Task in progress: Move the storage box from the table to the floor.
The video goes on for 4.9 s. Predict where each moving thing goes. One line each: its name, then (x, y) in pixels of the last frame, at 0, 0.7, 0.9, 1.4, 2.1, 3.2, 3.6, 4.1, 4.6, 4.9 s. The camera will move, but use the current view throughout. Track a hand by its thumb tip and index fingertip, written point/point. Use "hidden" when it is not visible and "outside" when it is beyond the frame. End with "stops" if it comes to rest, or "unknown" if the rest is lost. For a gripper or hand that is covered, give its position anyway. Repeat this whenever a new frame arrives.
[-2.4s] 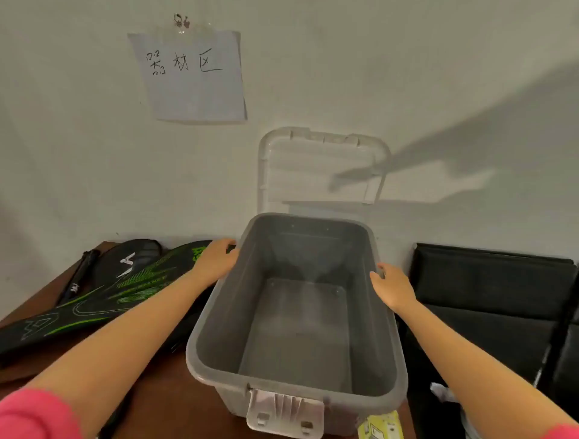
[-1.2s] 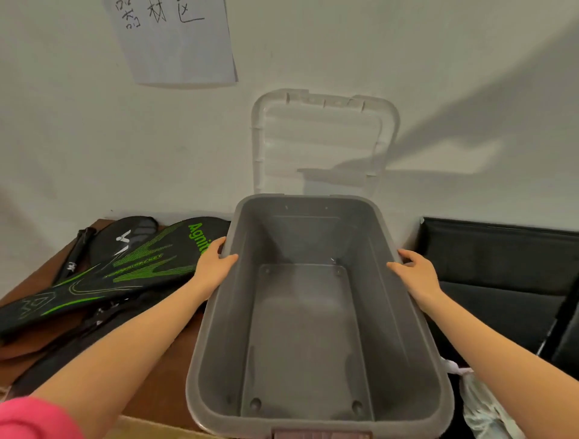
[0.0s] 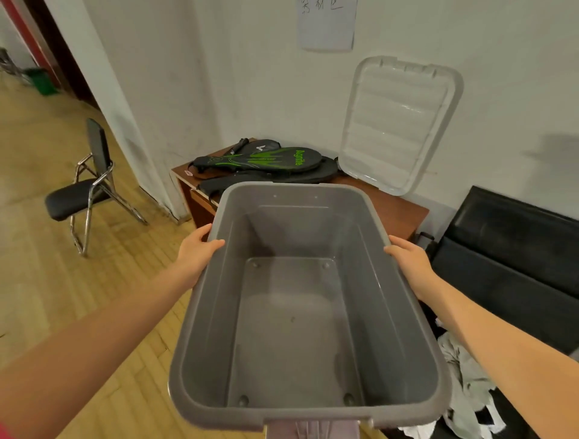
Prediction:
gray plastic storage box: (300, 306) outside outside outside outside outside outside outside outside outside
left hand: (223, 239)/(210, 222) (313, 376)/(279, 346) (322, 431)/(287, 395) outside outside outside outside outside outside outside
right hand: (386, 249)/(380, 234) (481, 293)/(463, 273) (483, 314)/(461, 292) (434, 380)/(415, 352) (353, 417)/(342, 397) outside/(318, 431) outside/(324, 434) outside outside outside

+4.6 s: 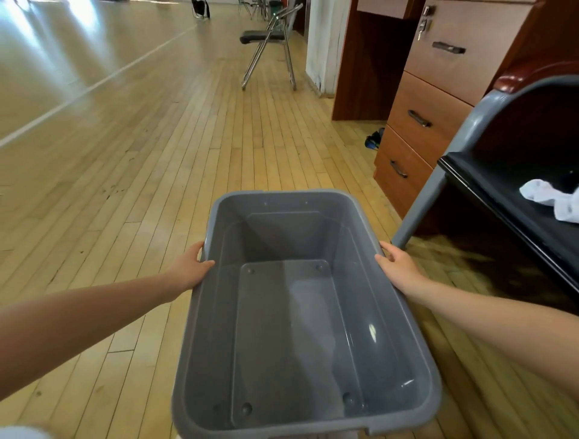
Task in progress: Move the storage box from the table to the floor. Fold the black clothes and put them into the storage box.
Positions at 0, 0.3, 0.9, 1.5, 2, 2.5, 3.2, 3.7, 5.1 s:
left hand: (214, 260)/(207, 241) (214, 248)/(214, 233) (429, 201)/(441, 206) outside unknown
right hand: (376, 254)/(378, 241) (376, 255)/(378, 242) (500, 238)/(483, 234) unknown

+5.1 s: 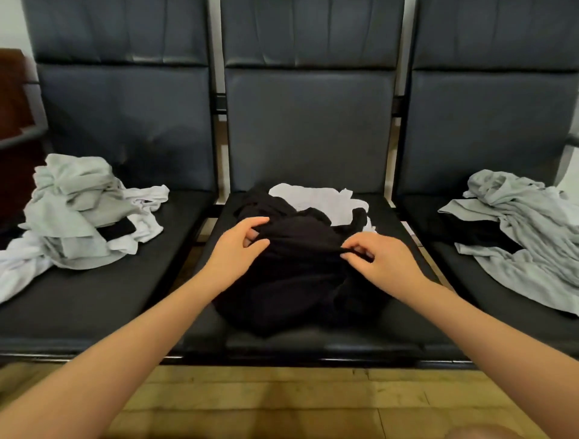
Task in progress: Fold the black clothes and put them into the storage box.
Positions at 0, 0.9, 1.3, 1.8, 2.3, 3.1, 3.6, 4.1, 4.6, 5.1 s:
black shirt: (299, 269) (319, 278) (304, 281) (305, 280) (313, 276) (305, 279) (305, 273) (307, 225) (304, 257) (305, 260)
left hand: (267, 239)/(271, 217) (303, 220)/(305, 211) (258, 226)/(271, 223) (260, 253)/(266, 248) (246, 246)/(252, 241) (246, 247)/(254, 243) (242, 209)/(250, 202) (249, 114)/(254, 112) (260, 182)/(254, 177) (242, 259)/(234, 243)
right hand: (342, 255)/(342, 249) (368, 243)/(367, 242) (354, 294)/(355, 288) (357, 275)/(353, 263) (387, 239)/(384, 227) (367, 254)/(360, 240) (372, 221)/(367, 219) (367, 124)/(361, 124) (348, 185)/(348, 180) (362, 252)/(375, 249)

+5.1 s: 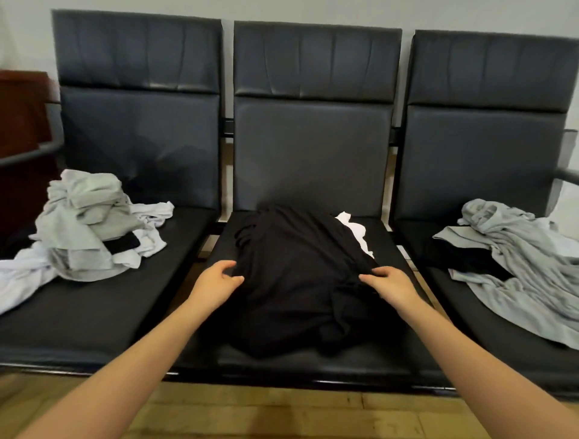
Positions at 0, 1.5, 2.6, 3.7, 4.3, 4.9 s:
black shirt: (303, 281) (306, 282) (308, 288) (309, 287) (313, 299) (323, 347)
left hand: (242, 277)/(235, 261) (253, 313)/(260, 297) (229, 299)/(235, 281) (221, 273)/(233, 259) (222, 316)/(234, 299) (198, 322)/(218, 307)
right hand: (358, 274)/(371, 272) (360, 296)/(364, 283) (366, 271)/(369, 273) (397, 271)/(391, 259) (405, 307)/(397, 290) (426, 338)/(415, 320)

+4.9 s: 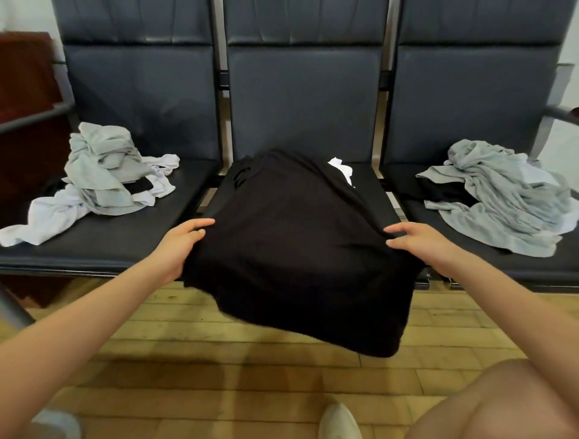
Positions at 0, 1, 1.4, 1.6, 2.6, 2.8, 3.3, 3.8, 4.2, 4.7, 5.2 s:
black shirt: (303, 252) (298, 238) (300, 240) (300, 238) (288, 219) (296, 213) (297, 212) (294, 204) (293, 238) (295, 245) (297, 234)
left hand: (204, 234)/(219, 223) (238, 181)/(235, 186) (248, 186)/(246, 187) (242, 183)/(240, 177) (270, 147)/(267, 146) (278, 143)/(268, 145) (275, 163)/(278, 162) (261, 144)/(264, 130) (257, 182)/(254, 169) (248, 185)/(247, 197) (262, 160)/(264, 160)
right hand: (386, 243)/(380, 232) (348, 192)/(354, 194) (360, 182)/(359, 191) (360, 191)/(360, 187) (293, 177)/(294, 170) (303, 151)/(300, 159) (312, 156)/(311, 156) (308, 117)/(303, 113) (312, 201)/(308, 185) (318, 229)/(315, 228) (329, 174)/(333, 173)

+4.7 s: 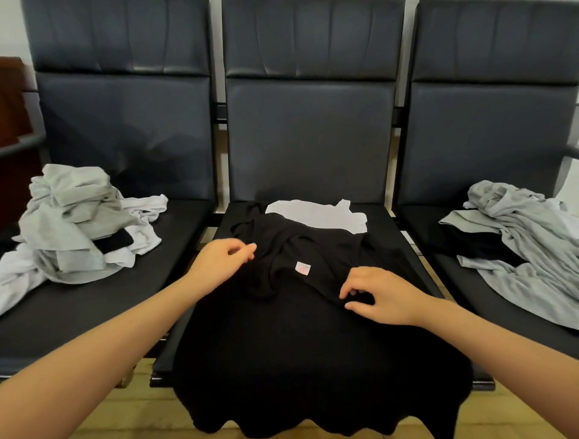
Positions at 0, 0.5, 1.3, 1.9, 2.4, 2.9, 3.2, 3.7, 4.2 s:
black shirt: (317, 326) (314, 303) (317, 299) (311, 313) (316, 312) (311, 280) (322, 284) stops
left hand: (254, 245)/(253, 259) (270, 210)/(273, 211) (265, 210)/(260, 194) (208, 301)/(209, 287) (261, 375)/(273, 350) (242, 289)/(254, 282) (289, 334)/(293, 310) (271, 328)/(279, 327) (231, 310)/(243, 306)
right hand: (345, 305)/(340, 302) (348, 227)/(354, 226) (361, 213)/(358, 203) (348, 365)/(336, 321) (348, 352)/(345, 352) (340, 292)/(336, 284) (336, 327)/(339, 318) (363, 314)/(357, 319) (413, 301)/(407, 299)

